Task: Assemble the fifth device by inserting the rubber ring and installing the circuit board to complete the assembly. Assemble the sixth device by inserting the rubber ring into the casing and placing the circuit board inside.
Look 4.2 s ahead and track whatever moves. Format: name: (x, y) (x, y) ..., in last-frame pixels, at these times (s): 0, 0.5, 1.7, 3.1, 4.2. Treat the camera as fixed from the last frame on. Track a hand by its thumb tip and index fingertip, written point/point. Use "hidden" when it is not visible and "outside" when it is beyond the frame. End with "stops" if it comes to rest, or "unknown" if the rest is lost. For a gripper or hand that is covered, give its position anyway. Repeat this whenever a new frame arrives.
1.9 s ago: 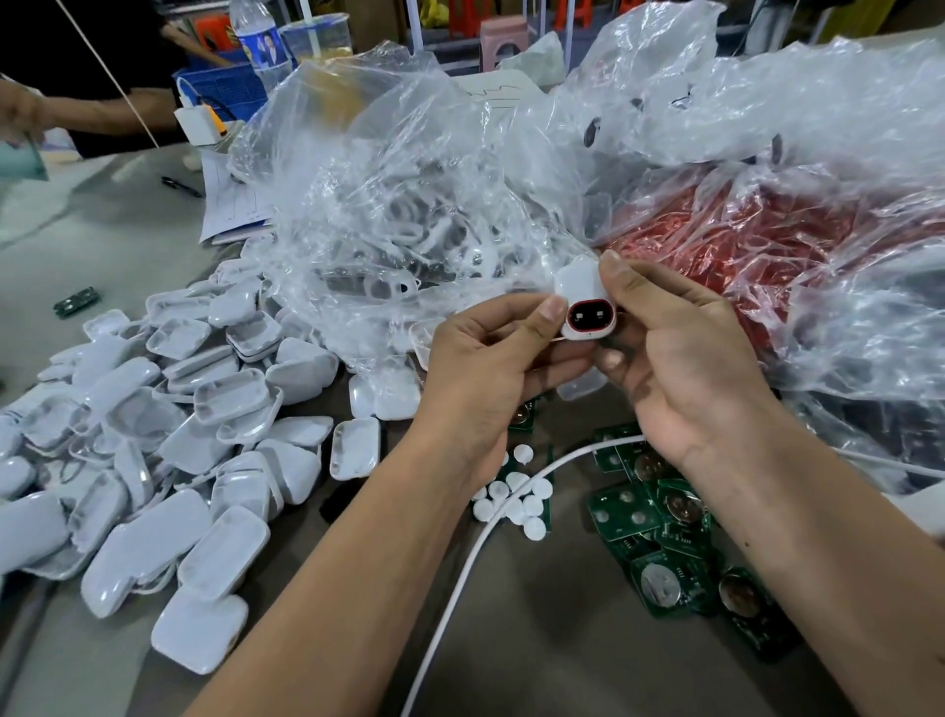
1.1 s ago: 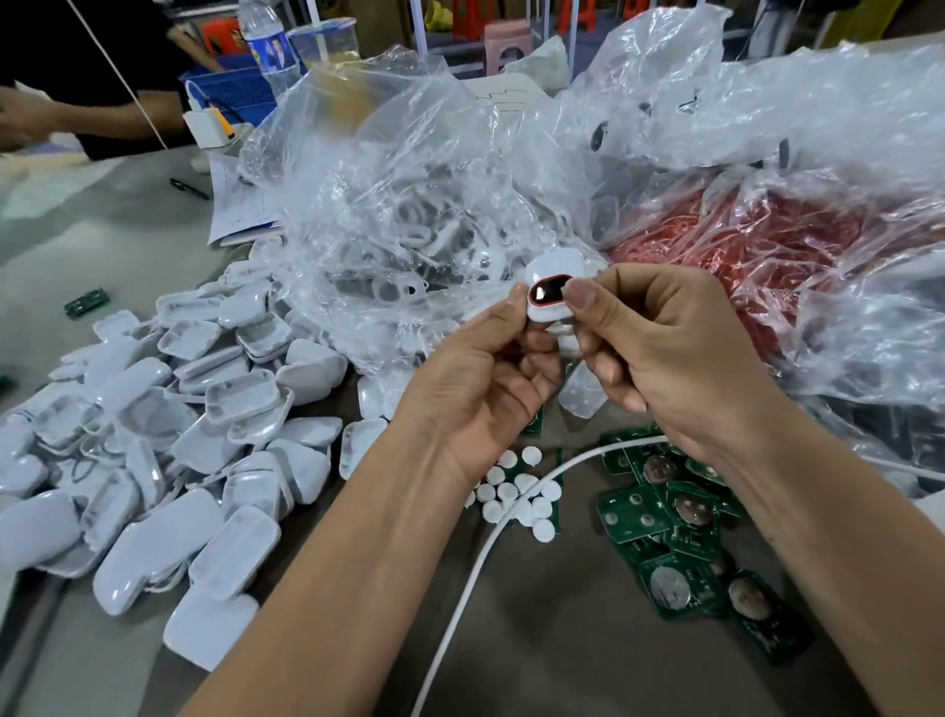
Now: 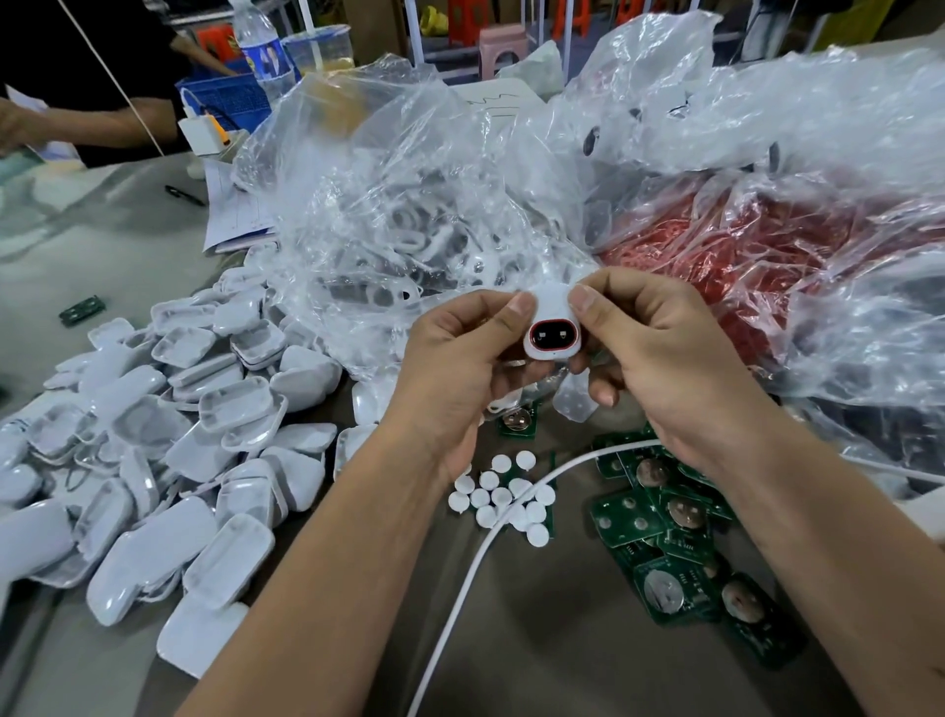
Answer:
assembled white device with red-ringed black face: (552, 322) (559, 327) (555, 348) hidden (676, 97)
clear plastic bag of white casings: (416, 232) (416, 232) (416, 232) (416, 232) (441, 256)
left hand: (531, 301)/(544, 317) (535, 305)/(539, 327) (552, 342)/(556, 336) (649, 69)/(617, 32) (401, 234)/(407, 243)
right hand: (572, 289)/(557, 322) (578, 284)/(573, 326) (573, 309)/(560, 335) (651, 101)/(682, 103) (452, 174)/(449, 180)

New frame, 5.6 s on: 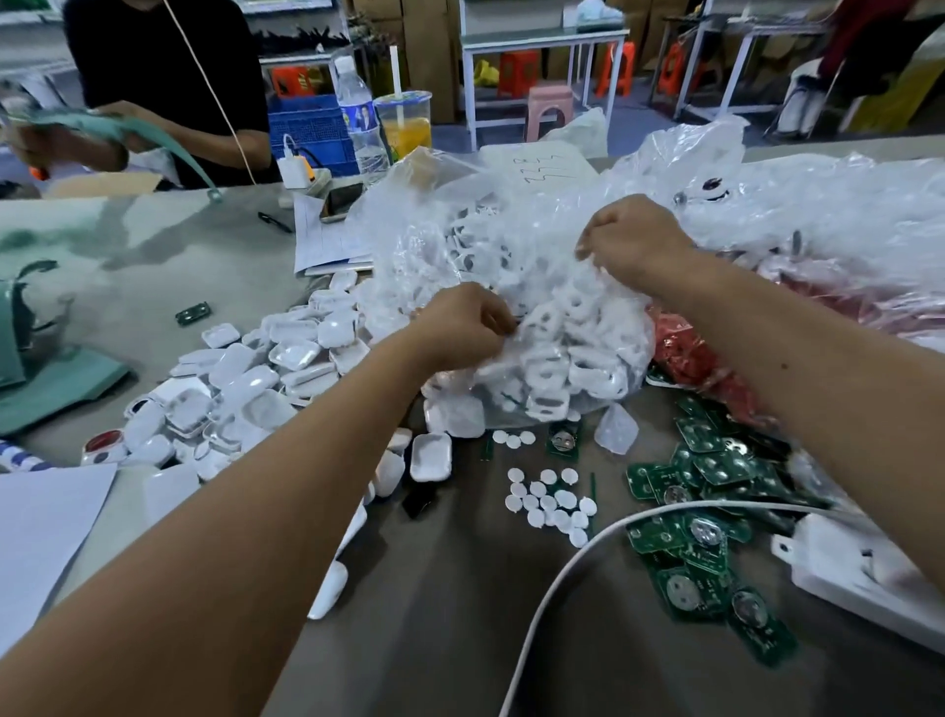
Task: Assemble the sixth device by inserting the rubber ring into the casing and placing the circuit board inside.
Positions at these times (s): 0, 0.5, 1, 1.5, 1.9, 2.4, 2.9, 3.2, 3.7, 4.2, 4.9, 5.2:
clear plastic bag of red rings: (723, 343) (723, 343) (723, 343) (723, 343) (723, 343) (723, 343) (789, 342) (781, 340) (773, 344) (775, 341) (757, 331) (757, 331)
left hand: (479, 336)/(505, 344) (490, 387)/(511, 376) (509, 308)/(498, 295) (548, 256)/(582, 255) (616, 307)/(619, 299) (836, 371)/(863, 371) (829, 296)/(821, 295) (793, 337)/(806, 329) (744, 307)/(733, 308) (755, 286)/(746, 299) (558, 375)/(570, 384) (562, 370)/(566, 375)
right hand: (594, 243)/(574, 256) (585, 262)/(561, 269) (544, 271)/(537, 292) (564, 362)/(545, 371) (647, 260)/(623, 263) outside outside outside (879, 313)/(858, 324) (824, 321)/(828, 324) (559, 381)/(573, 324) (564, 388)/(578, 329)

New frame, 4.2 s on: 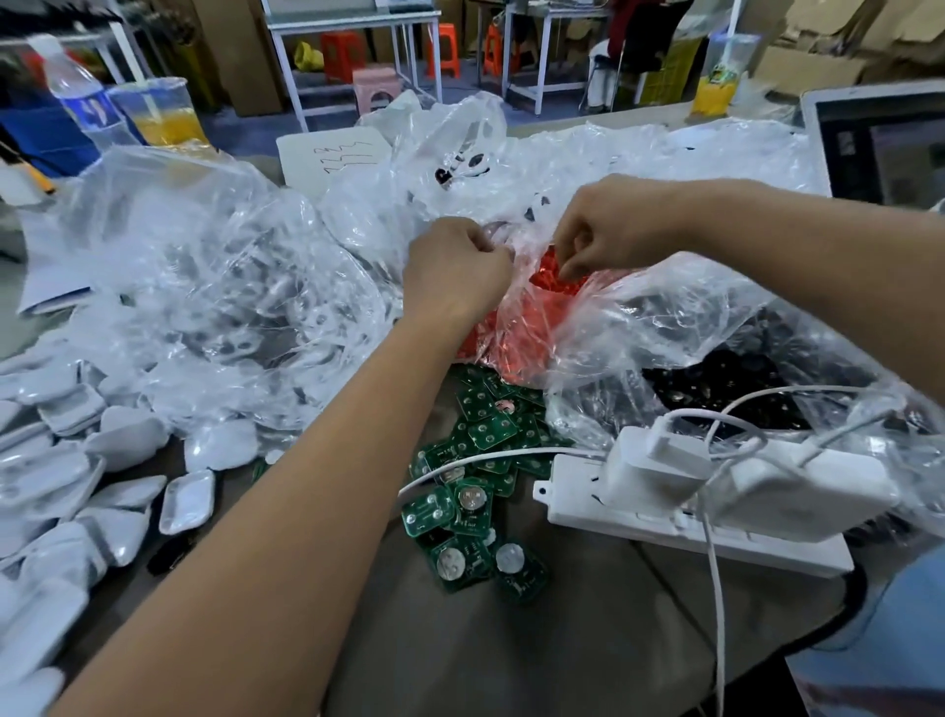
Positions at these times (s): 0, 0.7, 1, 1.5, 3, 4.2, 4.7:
white front casing with two holes: hidden hidden hidden (308, 395) (296, 365) (322, 400) (311, 379)
red rubber ring: hidden (320, 359) (334, 368) (339, 361) (353, 335) (318, 412) (325, 381)
left hand: (495, 256)/(491, 269) (324, 378)/(334, 385) (326, 372)/(329, 377) (330, 377)/(340, 372) (299, 332)/(319, 363) (309, 363)/(319, 390) (308, 386)/(322, 364)
right hand: (561, 278)/(564, 280) (310, 387)/(315, 323) (330, 391)/(332, 326) (349, 362)/(354, 372) (347, 353)/(356, 322) (337, 417)/(321, 393) (327, 397)/(319, 372)

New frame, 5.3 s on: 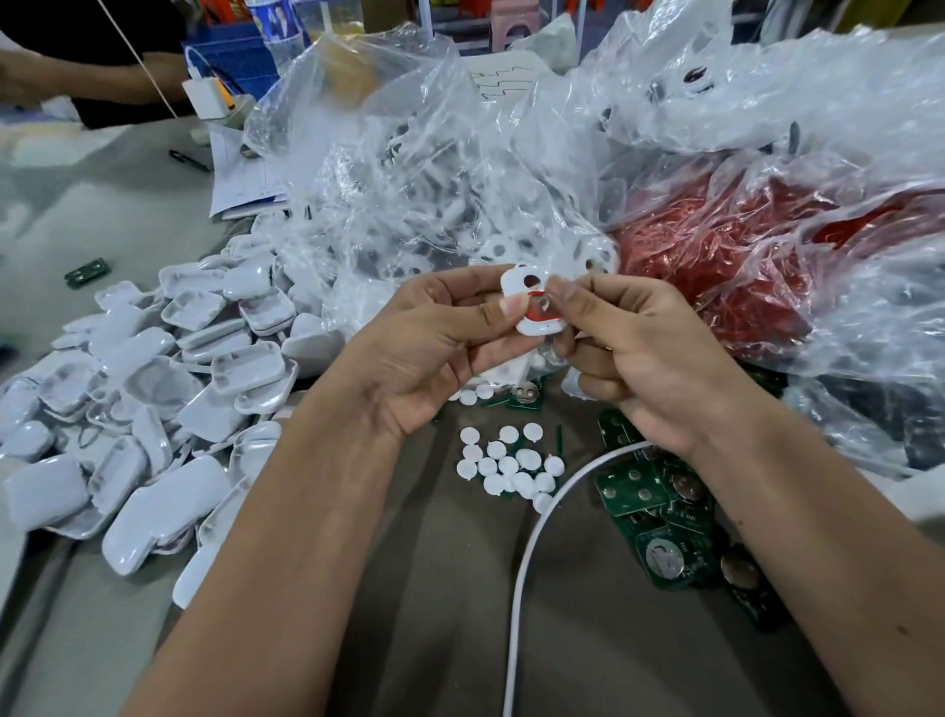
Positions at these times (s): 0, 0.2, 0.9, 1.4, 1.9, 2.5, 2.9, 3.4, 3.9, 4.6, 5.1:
white front casing with two holes: (532, 300) (539, 308) (542, 308) (539, 312) (508, 284) (512, 288) (522, 289) (538, 301) (555, 309) (533, 277) (500, 278)
red rubber ring: (539, 308) (545, 316) (543, 320) (544, 327) (518, 286) (520, 291) (529, 298) (545, 310) (557, 322) (539, 278) hidden
black oval face insert: hidden hidden hidden hidden (594, 315) (570, 303) (565, 307) (548, 312) (557, 324) (541, 278) (503, 294)
left hand: (521, 307)/(535, 285) (534, 319)/(537, 303) (549, 336)/(530, 308) (536, 323)/(530, 321) (503, 288)/(492, 278) (502, 297)/(492, 272) (527, 280)/(514, 272) (542, 295)/(527, 282) (547, 302)/(549, 284) (533, 266)/(550, 277) (502, 306)/(508, 281)
right hand: (559, 285)/(539, 319) (559, 298)/(552, 320) (553, 298)/(561, 324) (547, 301)/(559, 332) (591, 339)/(564, 302) (559, 322)/(564, 285) (575, 315)/(562, 294) (570, 308)/(557, 300) (549, 330)/(570, 293) (550, 285)/(561, 271) (549, 311)/(546, 308)

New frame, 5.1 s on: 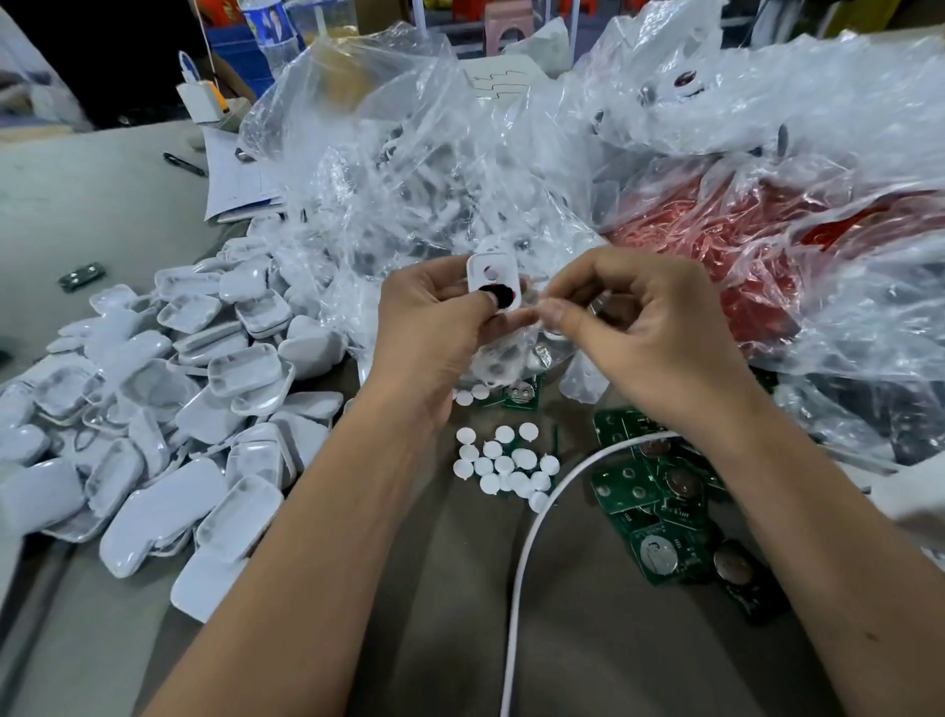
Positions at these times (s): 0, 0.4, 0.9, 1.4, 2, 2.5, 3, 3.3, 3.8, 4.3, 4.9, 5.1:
white front casing with two holes: (495, 279) (498, 295) (552, 315) (549, 318) (551, 321) (548, 316) (548, 318) (548, 318) (549, 317) (562, 318) (566, 286) (560, 273)
black oval face insert: (498, 296) (494, 307) (544, 327) (541, 329) (541, 333) (536, 328) (541, 329) (542, 330) (543, 329) (556, 333) (562, 300) (557, 287)
small white round button: hidden (527, 450) (577, 296) (561, 309) (564, 309) (561, 303) (557, 309) hidden hidden hidden hidden hidden
left hand: (497, 307)/(502, 283) (493, 319)/(500, 278) (542, 330)/(560, 293) (544, 332)/(562, 295) (543, 335)/(563, 299) (532, 332)/(558, 295) (539, 333)/(562, 292) (540, 336)/(563, 293) (540, 338)/(563, 293) (552, 325)/(573, 293) (544, 273)/(579, 261) (536, 272)/(568, 250)
right hand: (543, 312)/(540, 309) (521, 447)/(521, 444) (572, 293)/(581, 299) (563, 309)/(569, 309) (570, 303)/(576, 305) (575, 301)/(574, 288) (558, 306)/(562, 301) (559, 303)/(560, 299) (562, 304)/(563, 300) (562, 306)/(591, 286) (557, 280)/(580, 265) (548, 263)/(578, 243)

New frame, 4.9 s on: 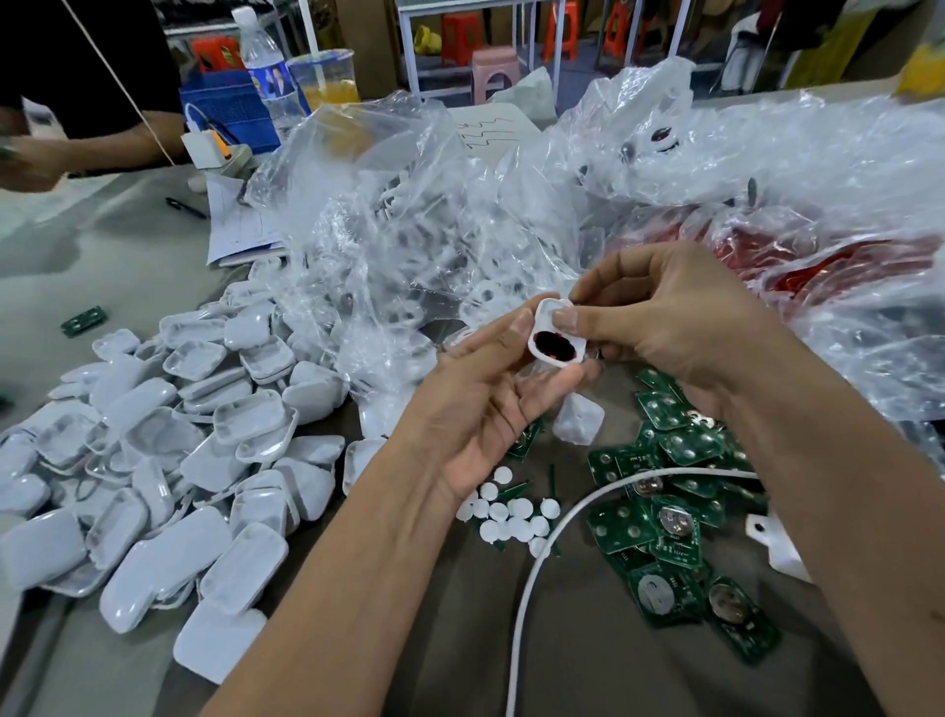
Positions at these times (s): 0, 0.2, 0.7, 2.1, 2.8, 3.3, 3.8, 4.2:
white front casing with two holes: (558, 333) (553, 321) (524, 308) (513, 301) (514, 308) (527, 311) (546, 320) (563, 326)
black oval face insert: (555, 346) (550, 334) (522, 319) (516, 307) (518, 315) (534, 320) (551, 333) (568, 339)
small white round button: hidden hidden hidden (507, 292) (507, 300) (517, 303) (539, 309) hidden
translucent inner cover: hidden hidden hidden hidden (579, 295) (632, 287) (575, 304) (566, 322)
left hand: (537, 322)/(570, 309) (530, 321)/(560, 301) (510, 307)/(524, 284) (498, 300)/(523, 275) (505, 311)/(519, 280) (519, 320)/(528, 281) (537, 326)/(545, 282) (546, 335)/(559, 290)
right hand: (550, 327)/(571, 312) (541, 311)/(569, 292) (531, 292)/(531, 326) (606, 217)/(611, 209) (594, 295)/(590, 289) (629, 282)/(661, 288) (583, 296)/(598, 265) (573, 306)/(583, 295)

